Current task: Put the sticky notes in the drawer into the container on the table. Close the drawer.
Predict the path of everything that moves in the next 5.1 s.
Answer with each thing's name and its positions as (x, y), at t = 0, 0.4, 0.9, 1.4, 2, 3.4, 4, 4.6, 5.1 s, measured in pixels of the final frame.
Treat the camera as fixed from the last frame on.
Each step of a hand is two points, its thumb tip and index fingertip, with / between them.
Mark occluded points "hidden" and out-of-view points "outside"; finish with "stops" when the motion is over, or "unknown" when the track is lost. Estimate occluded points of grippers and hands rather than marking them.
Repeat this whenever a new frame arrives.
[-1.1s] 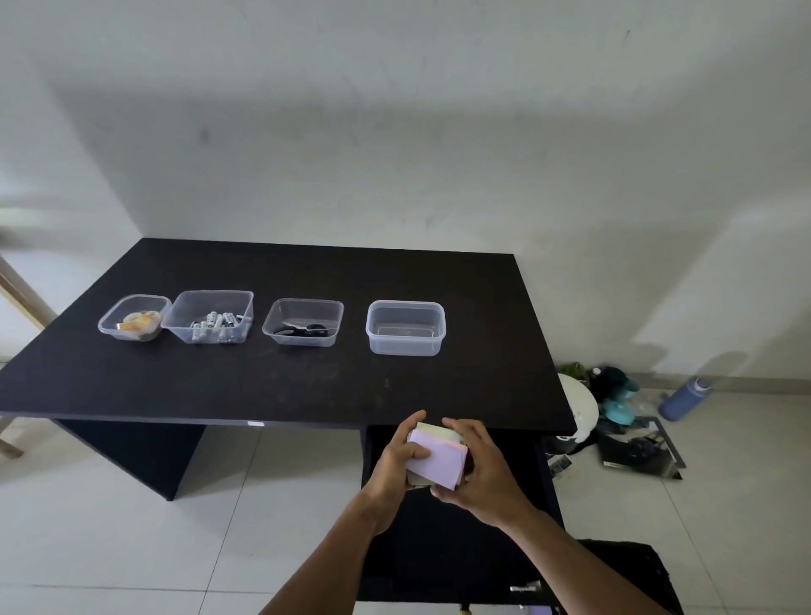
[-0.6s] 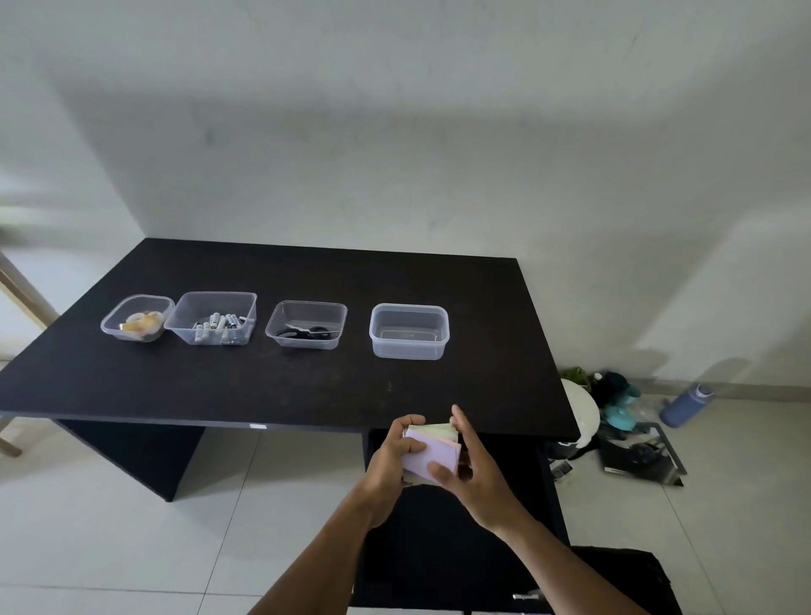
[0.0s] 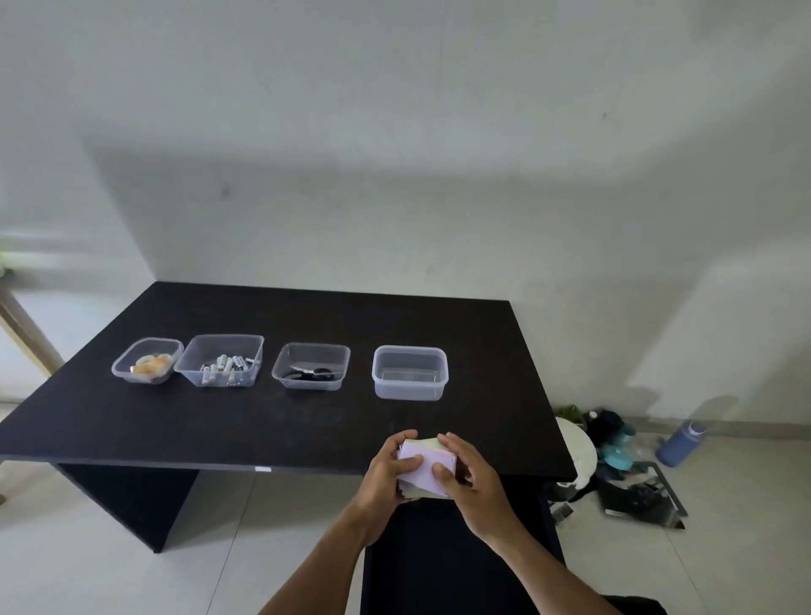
stack of pastel sticky notes: (427, 468) (406, 416) (420, 355) (412, 347) (411, 363) (411, 372) stops
black desk drawer with a wooden knob: (454, 568) (454, 568) (454, 568) (454, 568) (454, 568) (454, 568) (454, 568) (454, 568) (492, 591)
left hand: (422, 460)/(421, 439) (403, 410)/(403, 385) (414, 355)/(409, 343) (407, 348)/(403, 335) (407, 367)/(412, 357) (422, 354)/(421, 348) (443, 491)/(437, 471) outside/(450, 594) outside
right hand: (434, 466)/(437, 437) (416, 412)/(421, 389) (424, 354)/(434, 340) (418, 344)/(423, 333) (415, 360)/(416, 354) (457, 356)/(455, 353) (492, 498)/(490, 479) outside/(518, 588) outside

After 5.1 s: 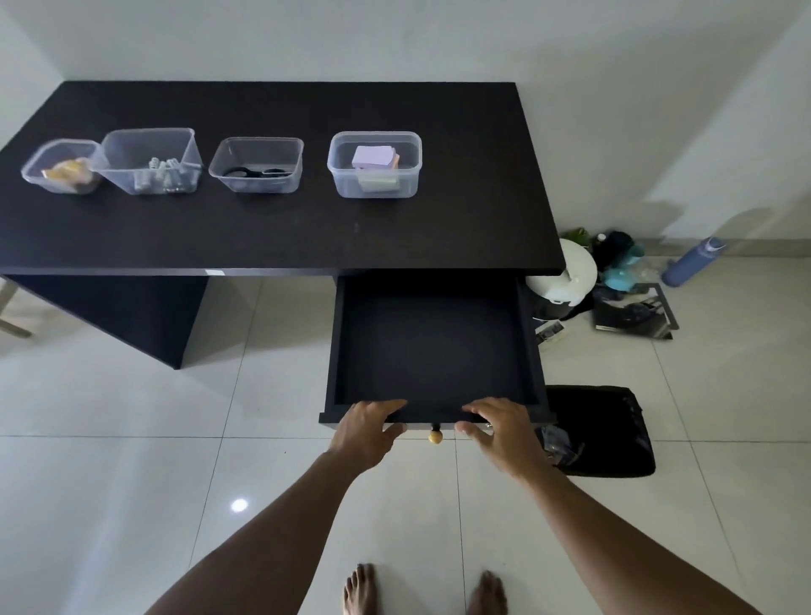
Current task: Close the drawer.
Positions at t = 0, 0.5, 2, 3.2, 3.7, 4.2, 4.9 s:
black desk drawer with a wooden knob: (435, 349) (436, 348) (435, 302) (432, 301) (431, 299) stops
left hand: (405, 421)/(401, 395) (404, 417)/(405, 395) (400, 324)/(400, 292) (405, 296)/(396, 247) (402, 291)/(395, 248) (402, 284)/(396, 245) (399, 280)/(396, 245)
right hand: (459, 419)/(463, 408) (462, 418)/(467, 413) (458, 312)/(465, 294) (455, 291)/(466, 264) (454, 287)/(462, 264) (456, 284)/(464, 265) (456, 275)/(465, 265)

